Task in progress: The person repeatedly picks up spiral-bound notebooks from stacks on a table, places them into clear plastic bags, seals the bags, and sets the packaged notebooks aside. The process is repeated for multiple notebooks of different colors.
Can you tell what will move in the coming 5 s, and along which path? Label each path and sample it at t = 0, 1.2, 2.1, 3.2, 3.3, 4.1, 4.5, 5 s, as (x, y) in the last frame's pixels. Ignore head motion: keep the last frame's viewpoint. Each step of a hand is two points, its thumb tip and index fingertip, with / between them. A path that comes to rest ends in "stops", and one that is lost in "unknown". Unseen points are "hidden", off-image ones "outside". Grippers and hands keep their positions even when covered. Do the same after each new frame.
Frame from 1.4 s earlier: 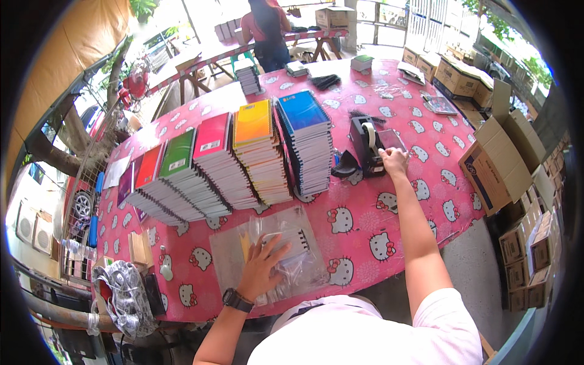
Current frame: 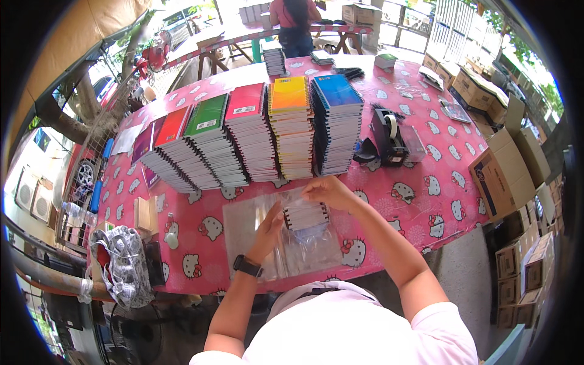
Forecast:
plastic-wrapped notebook bundle: (306, 219) (306, 217) (308, 224) (300, 233) (299, 234) (307, 224) (320, 238) (320, 241)
left hand: (285, 227)/(277, 204) (301, 221)/(297, 206) (300, 238)/(301, 226) (305, 235)/(304, 227) (304, 235)/(304, 227) (305, 238)/(306, 216) (320, 253)/(310, 219) (271, 243)/(263, 219)
right hand: (307, 199)/(303, 193) (310, 216)/(312, 199) (357, 194)/(353, 189) (315, 223)/(318, 234) (312, 224)/(317, 235) (312, 235)/(317, 241) (337, 222)/(323, 232) (330, 244)/(329, 234)

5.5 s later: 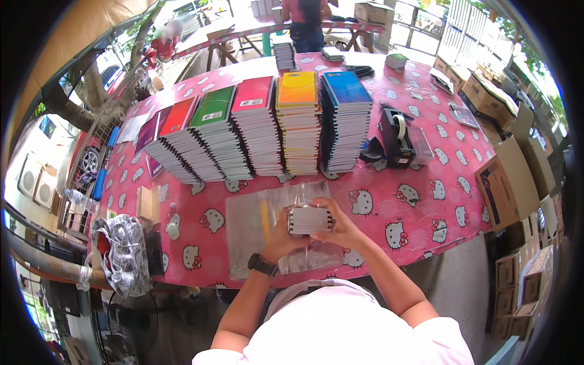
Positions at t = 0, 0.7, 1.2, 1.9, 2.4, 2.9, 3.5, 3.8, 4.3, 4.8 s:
left hand: (314, 240)/(300, 207) (302, 218)/(293, 188) (304, 236)/(302, 227) (288, 253)/(308, 227) (294, 251)/(311, 224) (299, 248)/(313, 223) (296, 251)/(314, 224) (297, 219)/(289, 194) (303, 192)/(304, 184) (311, 217)/(313, 208)
right hand: (316, 238)/(317, 198) (319, 216)/(323, 190) (345, 235)/(328, 221) (339, 251)/(309, 237) (407, 148)/(410, 147) (398, 170)/(399, 175) (312, 219)/(331, 212) (326, 236)/(325, 214) (325, 217)/(327, 206) (322, 238)/(322, 204)

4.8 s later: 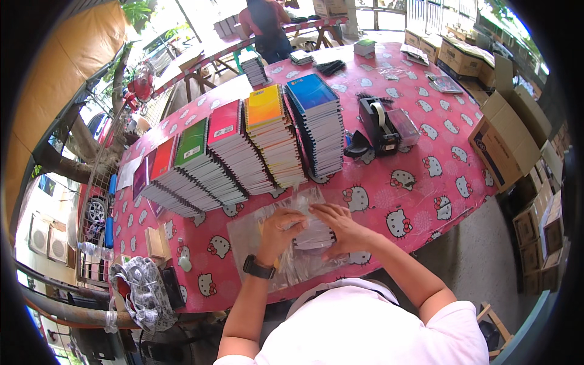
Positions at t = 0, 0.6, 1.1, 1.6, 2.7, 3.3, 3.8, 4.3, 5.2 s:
plastic-wrapped notebook bundle: (312, 235) (308, 240) (312, 236) (310, 237) (313, 239) (326, 222) (410, 198) (420, 123) (410, 123)
left hand: (304, 226)/(304, 217) (303, 241)/(300, 232) (299, 229)/(281, 209) (325, 261)/(313, 234) (323, 263)/(315, 232) (321, 235)/(316, 199) (386, 205)/(378, 188) (321, 247)/(316, 236) (262, 260)/(240, 250)
right hand: (319, 244)/(312, 212) (313, 243)/(316, 237) (307, 227)/(313, 219) (381, 136)/(384, 134) (309, 237)/(324, 217) (336, 227)/(340, 208) (418, 199)/(417, 189) (427, 124)/(432, 124) (314, 244)/(301, 235)

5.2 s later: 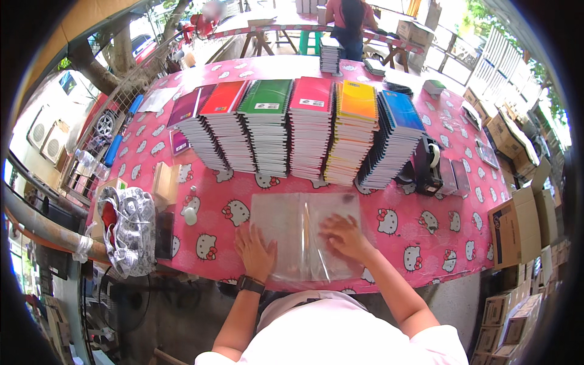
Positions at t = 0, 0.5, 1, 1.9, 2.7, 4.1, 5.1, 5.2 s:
purple spiral notebook: (184, 107) (184, 107) (187, 106) (296, 242) (286, 251) (284, 245) (280, 236) (280, 236)
red spiral notebook: (224, 98) (224, 98) (224, 98) (230, 94) (304, 244) (300, 252) hidden hidden
green spiral notebook: (266, 96) (266, 96) (266, 96) (266, 96) (266, 96) (309, 223) (302, 238) (303, 237)
left hand: (276, 243)/(258, 224) (299, 240)/(300, 222) (295, 250)/(301, 243) (294, 241)/(295, 230) (297, 244)/(294, 234) (282, 229)/(290, 228) (294, 243)/(293, 229) (294, 243)/(293, 229)
right hand: (331, 247)/(323, 233) (317, 247)/(317, 231) (200, 119)/(197, 105) (208, 111)/(214, 106) (268, 132)/(269, 117) (330, 234)/(331, 227) (303, 115)/(289, 106) (303, 114)/(291, 106)

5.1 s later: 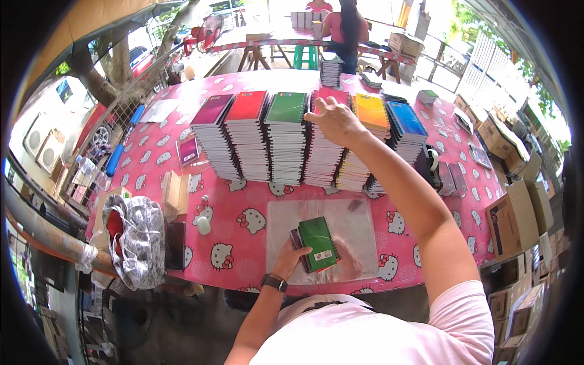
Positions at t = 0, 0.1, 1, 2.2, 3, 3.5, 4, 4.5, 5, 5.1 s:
green spiral notebook: (318, 244) (318, 243) (327, 251) (329, 260) (328, 264) hidden hidden hidden hidden hidden
pink spiral notebook: (332, 99) (330, 99) (310, 236) hidden hidden hidden hidden hidden hidden hidden
yellow spiral notebook: (370, 110) (370, 110) (370, 110) (317, 238) (316, 239) (301, 224) (317, 210) hidden hidden hidden
blue spiral notebook: (406, 119) (406, 119) (406, 119) (406, 119) (414, 109) (322, 238) (329, 228) (329, 247) (325, 252) (325, 253)
left hand: (310, 249)/(307, 236) (310, 249)/(307, 236) (308, 242)/(301, 235) (306, 244)/(295, 234) (310, 241)/(301, 231) (285, 239)/(301, 234) (330, 251)/(307, 226) (327, 257)/(311, 222) (323, 259)/(309, 228) (324, 259)/(310, 228)
right hand: (320, 125)/(307, 116) (320, 124)/(308, 117) (352, 141)/(351, 121) (384, 133)/(396, 127) (426, 113)/(428, 109) (334, 248)/(340, 233) (327, 249)/(342, 225) (330, 256)/(337, 218) (328, 259)/(330, 223) (327, 259)/(329, 224)

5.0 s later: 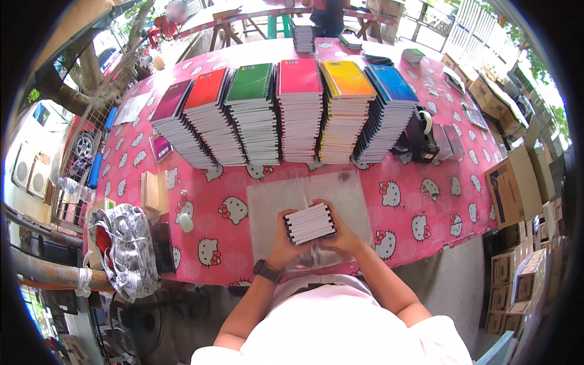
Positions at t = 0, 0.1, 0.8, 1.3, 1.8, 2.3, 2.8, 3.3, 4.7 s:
blue spiral notebook: (313, 238) (313, 240) (313, 227) (312, 218) (308, 210) (309, 213) stops
left hand: (313, 244)/(294, 212) (314, 243)/(296, 211) (311, 252)/(298, 230) (312, 225)/(297, 201) (306, 211)/(295, 213) (297, 207)/(281, 202) (314, 207)/(279, 199) (312, 215)/(286, 199) (285, 197)/(284, 190)
right hand: (318, 244)/(317, 204) (317, 244)/(316, 205) (318, 242)/(317, 215) (329, 223)/(328, 200) (353, 198)/(355, 194) (350, 206)/(353, 200) (322, 220)/(329, 216) (363, 203)/(365, 199) (315, 228)/(324, 192)

